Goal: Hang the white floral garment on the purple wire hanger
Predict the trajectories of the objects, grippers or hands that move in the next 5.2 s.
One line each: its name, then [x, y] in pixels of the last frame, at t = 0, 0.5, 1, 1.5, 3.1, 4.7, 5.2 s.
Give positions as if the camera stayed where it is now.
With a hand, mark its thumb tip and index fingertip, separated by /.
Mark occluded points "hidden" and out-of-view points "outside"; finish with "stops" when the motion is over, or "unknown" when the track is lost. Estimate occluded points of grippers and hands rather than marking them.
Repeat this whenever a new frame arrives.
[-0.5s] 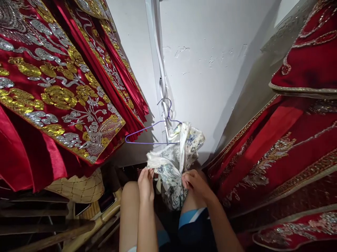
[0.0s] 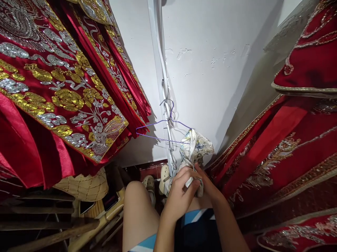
white floral garment: [191, 155] [192, 194] [170, 175] [167, 170] [173, 162] hidden [159, 169]
left hand: [197, 180]/[202, 181] [182, 181]/[187, 182] [140, 166]/[142, 167] [129, 158]/[130, 163] [144, 134]/[144, 137] unknown
right hand: [194, 165]/[182, 173] [202, 196]/[200, 193] [184, 152]/[177, 143] [187, 148]/[187, 150] unknown

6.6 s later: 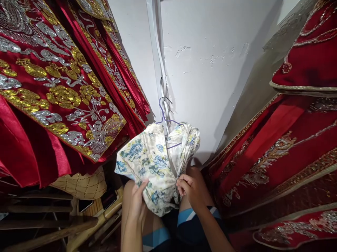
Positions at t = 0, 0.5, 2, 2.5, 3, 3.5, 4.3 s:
white floral garment: [160, 163] [166, 157] [166, 153] [170, 164] [180, 174] [173, 183] [162, 172]
purple wire hanger: [166, 132] [159, 129] [159, 129] [159, 129] [159, 129] [159, 129] [171, 133]
left hand: [147, 180]/[146, 175] [171, 185]/[172, 188] [125, 129]/[126, 129] [143, 168]/[147, 168] [179, 180]/[181, 178] [156, 190]/[147, 200] [139, 146]/[140, 151]
right hand: [177, 181]/[178, 188] [168, 184]/[170, 191] [169, 154]/[171, 160] [179, 185]/[180, 191] [185, 164]/[172, 168] [182, 154]/[175, 154] [183, 152]/[187, 153]

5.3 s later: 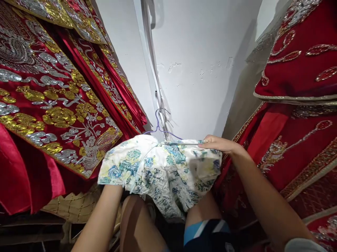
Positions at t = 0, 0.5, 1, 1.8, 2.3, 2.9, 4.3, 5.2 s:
white floral garment: [164, 172] [165, 169] [167, 166] [145, 202] [168, 173] [158, 173] [166, 166] [164, 168]
purple wire hanger: [160, 140] [155, 138] [148, 135] [155, 181] [161, 148] [163, 143] stops

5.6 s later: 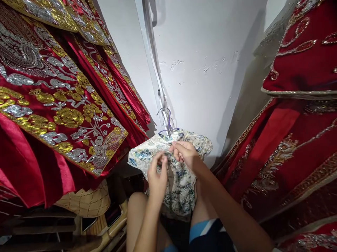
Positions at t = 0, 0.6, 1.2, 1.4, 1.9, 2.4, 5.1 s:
white floral garment: [173, 168] [168, 163] [186, 173] [188, 175] [203, 184] [179, 201] [191, 186]
purple wire hanger: [169, 134] [169, 134] [169, 134] [169, 134] [169, 134] [169, 134] [168, 157]
left hand: [167, 161]/[168, 156] [127, 157]/[128, 157] [170, 181]/[170, 184] [171, 179]/[172, 184] [193, 186]/[196, 192] [176, 186]/[178, 171] [165, 171]/[157, 153]
right hand: [172, 141]/[170, 151] [173, 177]/[175, 187] [195, 197]/[200, 210] [194, 189]/[197, 199] [199, 172]/[194, 173] [174, 186]/[182, 192] [221, 177]/[211, 168]

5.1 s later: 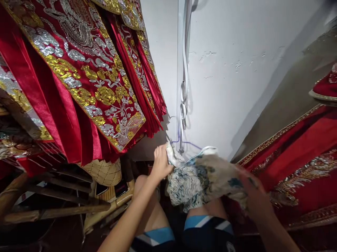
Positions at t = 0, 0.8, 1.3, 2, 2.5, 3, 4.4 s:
white floral garment: [200, 178] [168, 155] [178, 160] [173, 163] [177, 162] [182, 155] [185, 161]
purple wire hanger: [183, 147] hidden hidden [182, 132] stops
right hand: [235, 176]/[224, 166] [206, 194]/[192, 179] [199, 183]/[191, 187] [183, 180]/[188, 189] [186, 183]/[188, 197] [183, 166]/[181, 174] [186, 178]/[187, 188]

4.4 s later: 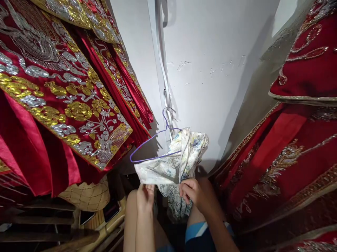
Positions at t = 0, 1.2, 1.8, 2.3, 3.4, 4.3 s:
white floral garment: [176, 168] [188, 217] [161, 183] [169, 182] [176, 172] [176, 172]
purple wire hanger: [163, 143] [163, 143] [163, 143] [180, 141] [172, 135] [167, 134]
left hand: [145, 178]/[145, 174] [172, 225]/[167, 229] [131, 179]/[130, 183] [143, 154]/[140, 165] [145, 141]/[144, 142] [140, 137]/[136, 146]
right hand: [179, 186]/[181, 197] [196, 220]/[198, 215] [174, 151]/[175, 151] [181, 155]/[190, 161] [201, 143]/[204, 146] unknown

